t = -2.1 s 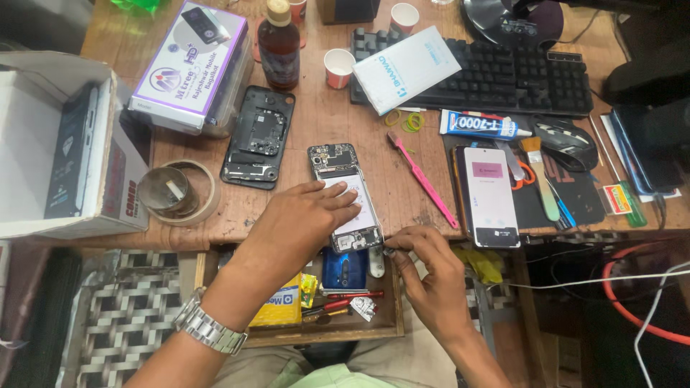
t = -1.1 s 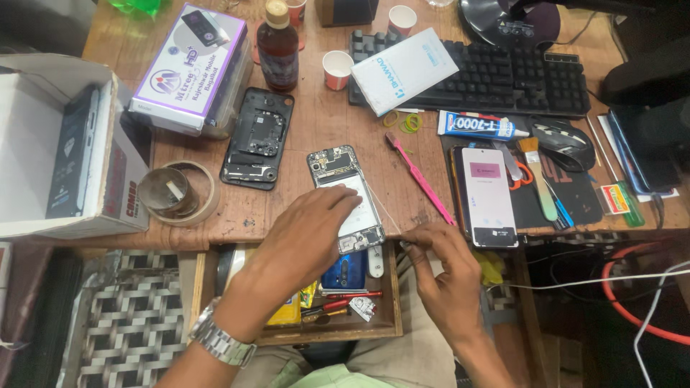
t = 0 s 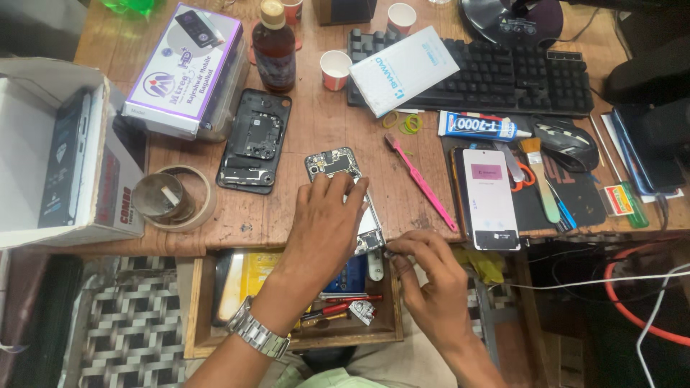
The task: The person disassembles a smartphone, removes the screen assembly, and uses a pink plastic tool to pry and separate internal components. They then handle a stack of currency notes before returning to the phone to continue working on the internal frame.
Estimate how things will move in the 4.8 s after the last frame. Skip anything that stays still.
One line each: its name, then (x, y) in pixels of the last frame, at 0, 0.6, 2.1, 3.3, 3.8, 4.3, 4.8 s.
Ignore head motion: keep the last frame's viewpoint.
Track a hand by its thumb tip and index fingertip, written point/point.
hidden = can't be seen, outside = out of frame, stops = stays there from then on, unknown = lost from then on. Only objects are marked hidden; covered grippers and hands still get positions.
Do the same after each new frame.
left hand: (363, 210)/(363, 180) (365, 206)/(363, 179) (360, 209)/(363, 184) (367, 209)/(368, 191) (369, 214)/(370, 194) stops
right hand: (397, 257)/(393, 244) (394, 243)/(389, 225) (366, 171)/(365, 169) (368, 177)/(367, 169) stops

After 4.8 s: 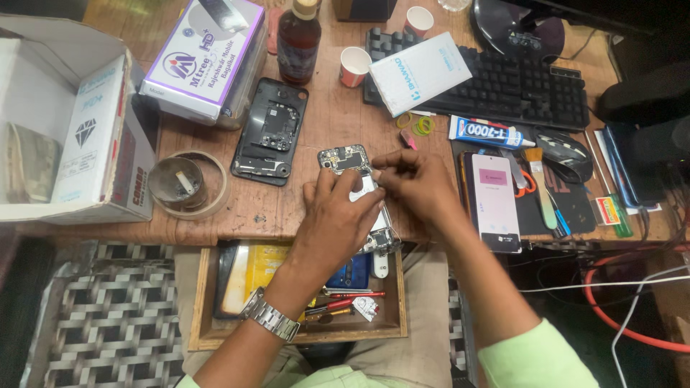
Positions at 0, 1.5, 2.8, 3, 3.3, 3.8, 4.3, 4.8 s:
left hand: (382, 209)/(384, 194) (368, 204)/(367, 195) (362, 213)/(377, 190) (361, 217)/(374, 193) (333, 229)/(342, 201) (52, 292)/(136, 317) (332, 338)/(316, 349) (326, 330)/(298, 331)
right hand: (377, 178)/(376, 168) (413, 230)/(381, 202) (407, 249)/(391, 227) (407, 248)/(390, 227) (401, 239)/(395, 218) (379, 238)/(376, 210) (336, 359)/(337, 351) (345, 373)/(333, 355)

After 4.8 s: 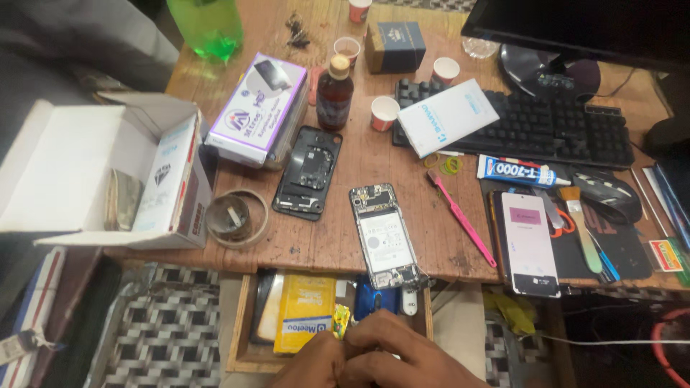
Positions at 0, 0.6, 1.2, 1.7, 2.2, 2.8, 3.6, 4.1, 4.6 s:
stack of rupee banknotes: (123, 200) (123, 200) (123, 200) (123, 200) (123, 200) (125, 202) (128, 193) (128, 164) (335, 273)
left hand: (357, 361)/(331, 361) (396, 359)/(357, 348) (386, 360)/(348, 354) (354, 315)/(329, 324) (100, 177)/(97, 164) (99, 220)/(115, 173) (148, 195)/(131, 174) (90, 159)/(77, 126) (315, 253)/(318, 230)
right hand: outside/(359, 382) (377, 358)/(374, 351) (372, 357)/(371, 343) (360, 334)/(358, 304) (354, 325)/(355, 307) (352, 328)/(348, 315) (350, 331)/(350, 316) (357, 330)/(353, 308) (355, 315)/(349, 266)

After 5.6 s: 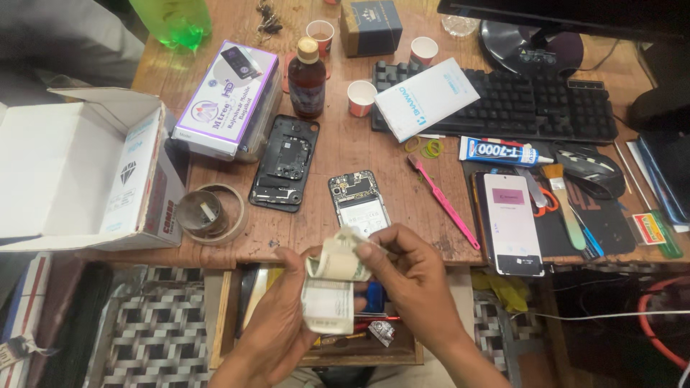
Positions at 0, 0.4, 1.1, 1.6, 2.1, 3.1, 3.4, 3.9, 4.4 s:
stack of rupee banknotes: (332, 285) (299, 281) (302, 285) (307, 288) (299, 279) (288, 277) (290, 275) (281, 277) (277, 276)
left hand: (283, 251)/(344, 253) (276, 274)/(311, 258) (262, 270)/(307, 264) (265, 277)/(317, 271) (255, 271)/(305, 264) (270, 267)/(294, 257) (264, 272)/(290, 259) (257, 269)/(282, 259) (259, 262)/(273, 252)
right hand: (362, 253)/(363, 256) (332, 253)/(351, 223) (324, 291)/(327, 286) (327, 242)/(326, 233) (322, 277)/(332, 238) (317, 280)/(327, 260) (318, 272)/(319, 252) (311, 267)/(311, 258) (308, 260)/(311, 252)

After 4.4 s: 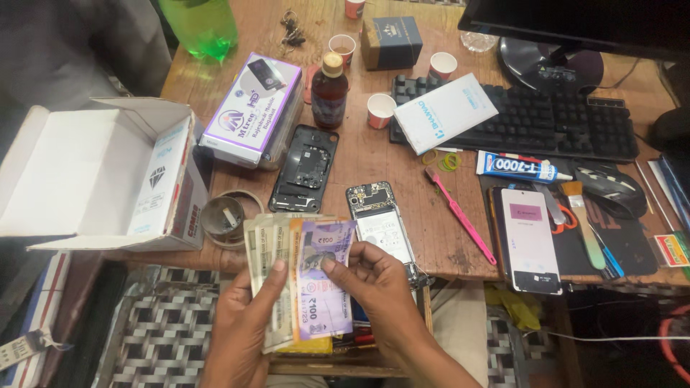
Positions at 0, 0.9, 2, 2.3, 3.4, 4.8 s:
stack of rupee banknotes: (300, 280) (304, 256) (275, 269) (281, 268) (304, 254) (295, 268)
left hand: (280, 266)/(293, 257) (223, 247)/(259, 246) (197, 266)/(205, 231) (208, 268)/(224, 238) (250, 252)/(264, 244) (252, 268)/(265, 259)
right hand: (328, 266)/(330, 258) (317, 249)/(306, 238) (285, 252)/(274, 242) (291, 254)/(281, 242) (302, 247)/(295, 236) (306, 254)/(298, 249)

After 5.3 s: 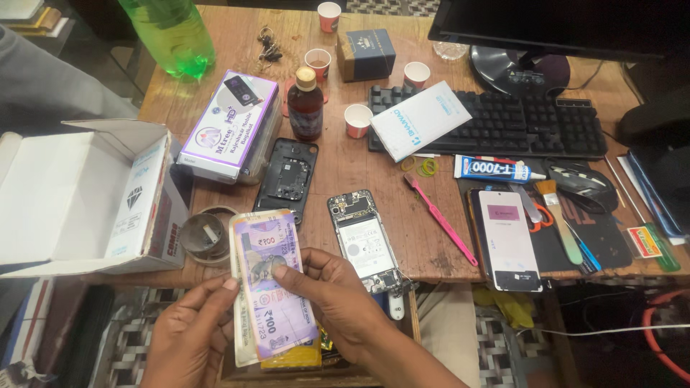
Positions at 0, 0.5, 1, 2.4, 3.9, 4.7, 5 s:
stack of rupee banknotes: (271, 286) (264, 283) (257, 283) (250, 287) stops
left hand: (229, 287)/(245, 277) (232, 290)/(236, 278) (230, 289)/(224, 273) (222, 293)/(217, 276) stops
right hand: (278, 271)/(274, 267) (280, 268)/(275, 258) (284, 264)/(288, 255) (278, 268)/(277, 259) (272, 271)/(275, 262) (270, 270)/(269, 262) (269, 271)/(269, 262)

